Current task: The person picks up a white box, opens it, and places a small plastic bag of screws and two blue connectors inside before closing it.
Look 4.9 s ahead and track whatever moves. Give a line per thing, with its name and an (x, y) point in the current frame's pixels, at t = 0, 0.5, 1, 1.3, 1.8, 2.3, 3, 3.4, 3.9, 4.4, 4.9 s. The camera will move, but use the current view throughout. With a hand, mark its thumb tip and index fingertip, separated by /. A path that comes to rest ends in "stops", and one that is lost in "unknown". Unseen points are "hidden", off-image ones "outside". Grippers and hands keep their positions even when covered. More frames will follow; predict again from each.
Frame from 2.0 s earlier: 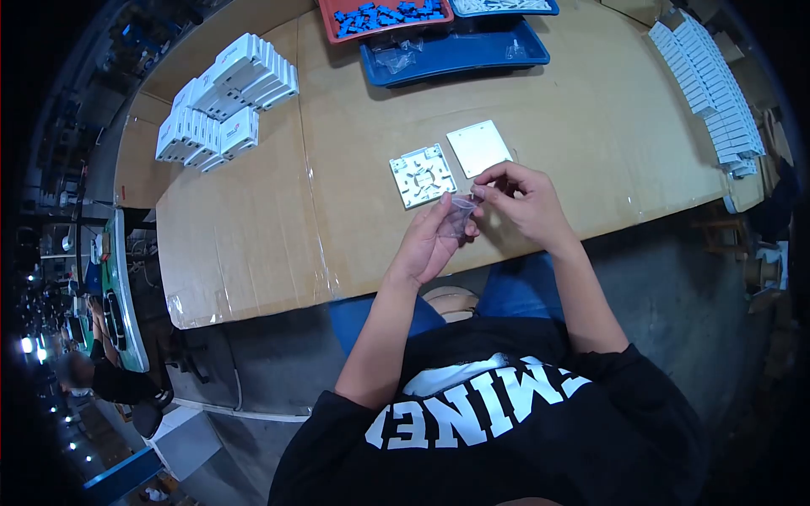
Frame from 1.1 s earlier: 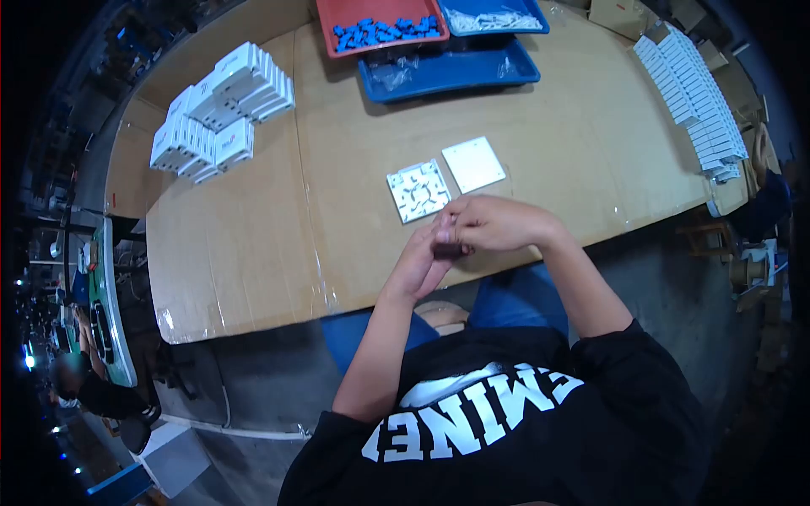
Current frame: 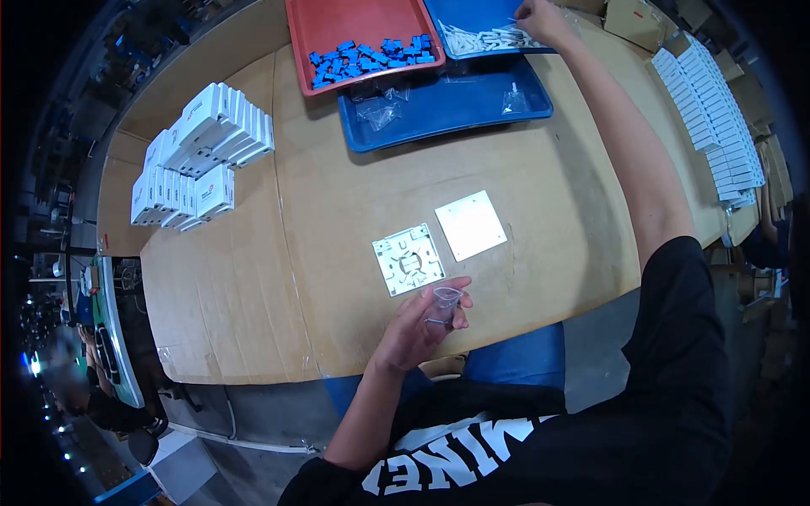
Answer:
small clear plastic bag: (443, 307) (441, 303) (441, 311) (437, 320) (437, 332) (442, 313) (443, 302) (440, 303) (405, 240) (418, 243) (432, 253)
white plastic wall plug: hidden (478, 204) (448, 293) (435, 299) hidden hidden hidden hidden hidden hidden hidden
white plastic wall plug: hidden hidden hidden hidden hidden hidden hidden hidden (486, 43) (443, 199) (429, 224)
left hand: (422, 283)/(466, 285) (420, 282)/(464, 278) (421, 287)/(460, 289) (423, 295)/(457, 293) (432, 307)/(457, 290) (425, 297)/(464, 291) (424, 283)/(464, 281) (423, 282)/(467, 286) (378, 220)/(423, 210) (393, 222)/(434, 218) (409, 225)/(453, 226)
right hand: (522, 23)/(522, 19) (486, 200)/(481, 192) (460, 293)/(458, 286) (452, 309)/(445, 306) (438, 328)/(445, 326) (519, 243)/(508, 233) (491, 42)/(492, 36) (482, 45)/(490, 35) (491, 41)/(488, 42) (452, 195)/(448, 182) (447, 228)/(444, 225)

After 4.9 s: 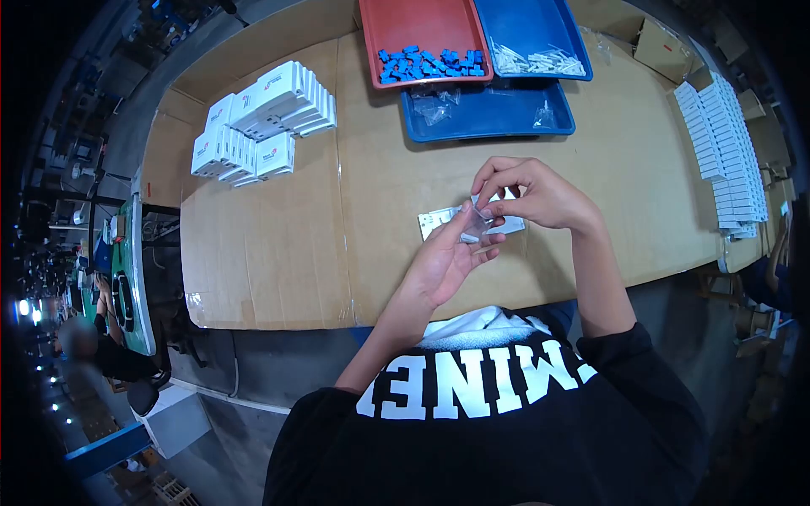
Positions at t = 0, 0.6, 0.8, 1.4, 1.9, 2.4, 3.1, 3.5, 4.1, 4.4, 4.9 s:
small clear plastic bag: (475, 224) (487, 238) (480, 239) (462, 242) (454, 227) (471, 231) (482, 240) (469, 247) (461, 255) (459, 257) (446, 238)
white plastic wall plug: hidden hidden hidden hidden (481, 180) (483, 207) hidden hidden hidden hidden hidden
left hand: (461, 202)/(490, 208) (473, 220)/(499, 224) (466, 220)/(498, 226) (441, 225)/(476, 223) (435, 211)/(468, 208) (456, 212)/(486, 215) (468, 223)/(493, 224) (456, 231)/(486, 233) (445, 241)/(475, 240) (444, 243)/(474, 242) (425, 226)/(457, 218)
right hand: (488, 207)/(486, 205) (495, 210)/(490, 217) (523, 123)/(521, 129) (520, 61)/(518, 56) (492, 175)/(490, 167) (493, 209)/(490, 201) (488, 222)/(481, 227) (503, 169)/(493, 171) (526, 56)/(523, 54) (522, 57)/(523, 57) (533, 60)/(533, 54)

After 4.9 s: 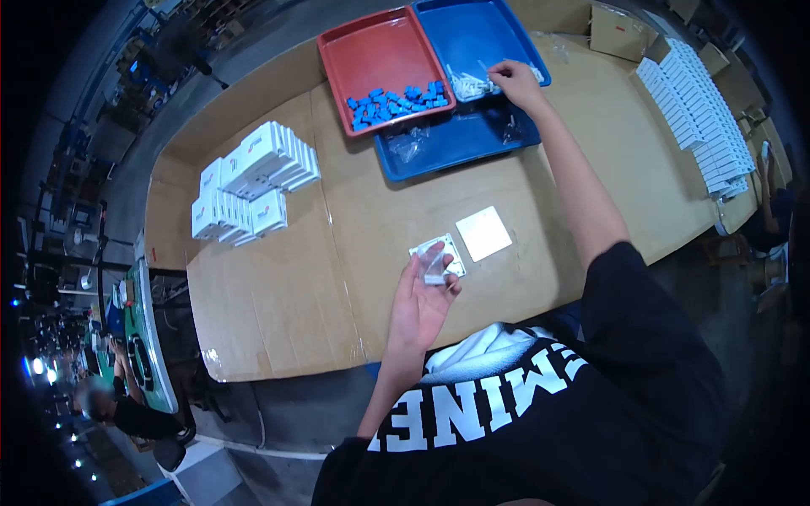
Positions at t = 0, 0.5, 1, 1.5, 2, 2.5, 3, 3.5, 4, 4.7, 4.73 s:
small clear plastic bag: (433, 267) (469, 245) (467, 255) (485, 259) (484, 244) (459, 258) (453, 262) (452, 264) (455, 263) (446, 264) (445, 263)
thin translucent plastic sleeve: (485, 70) (496, 213) (467, 242) hidden hidden hidden hidden hidden hidden hidden hidden
left hand: (411, 260)/(440, 247) (452, 235)/(476, 228) (452, 244)/(472, 236) (469, 241)/(494, 244) (481, 250)/(489, 243) (445, 254)/(449, 247) (437, 258)/(441, 252) (437, 258)/(443, 254) (448, 259)/(448, 252) (424, 253)/(442, 253) (421, 252)/(440, 253)
right hand: (489, 79)/(489, 72) (513, 213)/(507, 206) (476, 236)/(471, 233) (499, 249)/(498, 245) (489, 244)/(489, 225) (467, 251)/(465, 241) (463, 250)/(462, 246) (462, 255)/(463, 252) (459, 257)/(458, 252) (464, 253)/(459, 254) (464, 252)/(459, 252)

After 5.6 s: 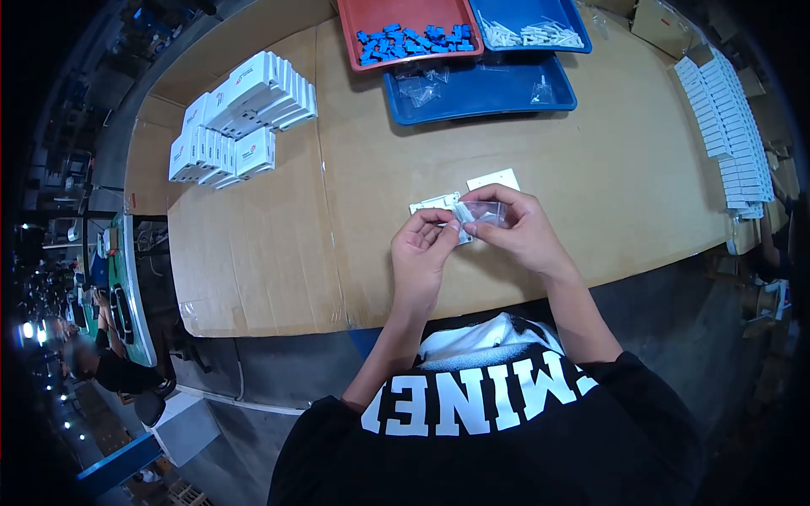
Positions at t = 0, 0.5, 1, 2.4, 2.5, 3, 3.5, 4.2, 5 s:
small clear plastic bag: (478, 215) (470, 208) (464, 208) (460, 223) (462, 221) (462, 212) (462, 206) (463, 209) (460, 228)
left hand: (453, 224)/(450, 213) (456, 221)/(448, 200) (451, 219)/(443, 205) (448, 212)/(453, 214) (446, 212)/(451, 214) (441, 215)/(444, 201) (444, 217)/(440, 205) (449, 223)/(441, 199) (451, 226)/(452, 219)
right hand: (471, 227)/(465, 201) (472, 225)/(466, 199) (474, 212)/(466, 193) (478, 207)/(473, 201) (478, 206)/(472, 200) (480, 202)/(475, 192) (477, 202)/(477, 194) (469, 223)/(465, 204) (472, 219)/(467, 213)

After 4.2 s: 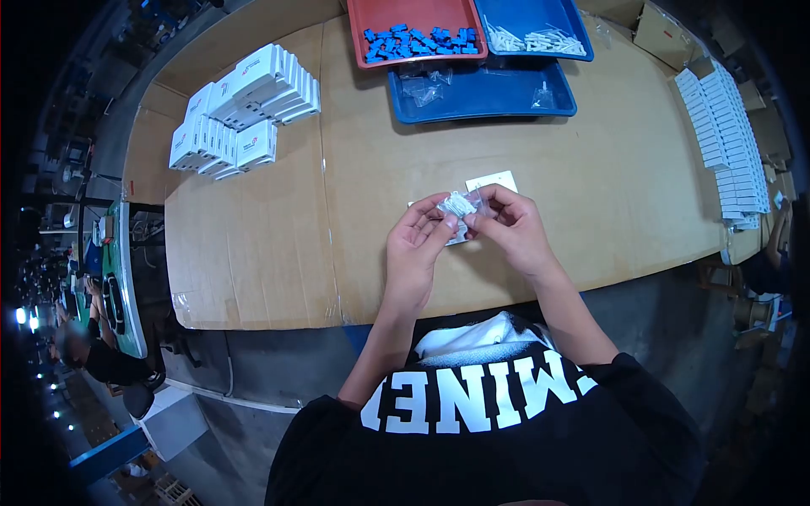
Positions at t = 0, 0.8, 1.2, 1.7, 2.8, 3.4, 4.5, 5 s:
small clear plastic bag: (462, 206) (459, 225) (464, 224) (451, 221) (448, 226) (449, 218) (453, 237) (464, 233)
left hand: (448, 220)/(441, 196) (450, 223)/(451, 216) (447, 225)/(446, 216) (443, 228)/(440, 208) (438, 220)/(435, 198) (428, 216)/(429, 205) (435, 225)/(426, 210) (438, 224)/(437, 208)

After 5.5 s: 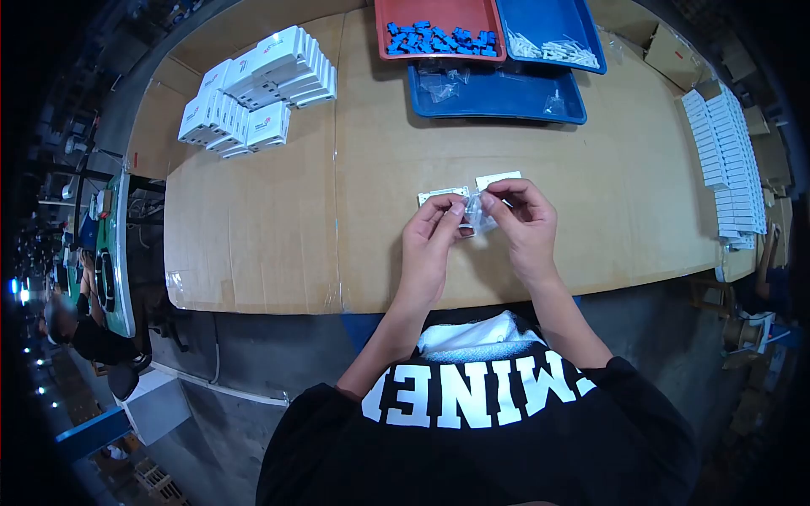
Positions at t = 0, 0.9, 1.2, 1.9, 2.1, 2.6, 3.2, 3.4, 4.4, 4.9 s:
small clear plastic bag: (477, 214) (472, 223) (463, 217) (454, 211) (455, 210) (451, 211) (462, 214) (468, 219) stops
left hand: (459, 208)/(464, 202) (450, 209)/(452, 201) (454, 211)/(453, 197) (460, 215)/(457, 196) (463, 217)/(461, 196) (453, 212)/(448, 191) (440, 205)/(451, 196) (445, 207)/(454, 199) (454, 213)/(459, 204) (456, 217)/(458, 205)
right hand: (489, 199)/(492, 187) (478, 206)/(474, 201) (472, 212)/(470, 207) (477, 207)/(477, 204) (476, 205)/(473, 201) (471, 211)/(470, 190) (483, 204)/(481, 198) (489, 210)/(487, 205) stops

